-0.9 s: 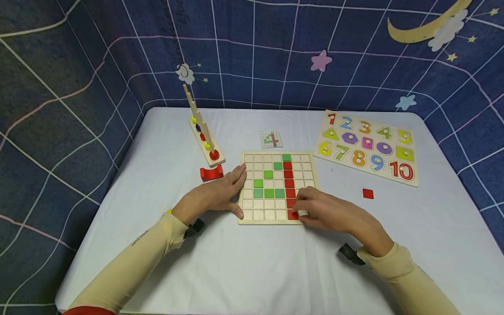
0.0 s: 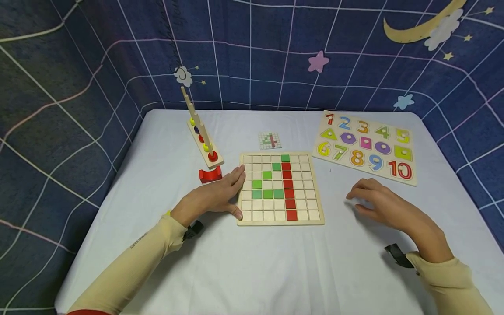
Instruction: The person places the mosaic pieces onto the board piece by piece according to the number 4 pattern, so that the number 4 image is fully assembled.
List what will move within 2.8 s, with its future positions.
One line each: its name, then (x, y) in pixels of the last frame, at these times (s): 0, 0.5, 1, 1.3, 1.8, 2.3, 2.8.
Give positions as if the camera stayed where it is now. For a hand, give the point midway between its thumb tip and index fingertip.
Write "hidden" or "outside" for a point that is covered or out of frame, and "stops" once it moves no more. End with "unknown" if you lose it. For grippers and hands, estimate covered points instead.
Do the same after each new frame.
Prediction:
red square mosaic tile: (367, 194) (368, 194) (365, 193) (355, 192) (325, 190) (302, 191) hidden
right hand: (345, 205) (357, 200) (355, 199) (345, 198) (318, 196) (296, 195) unknown

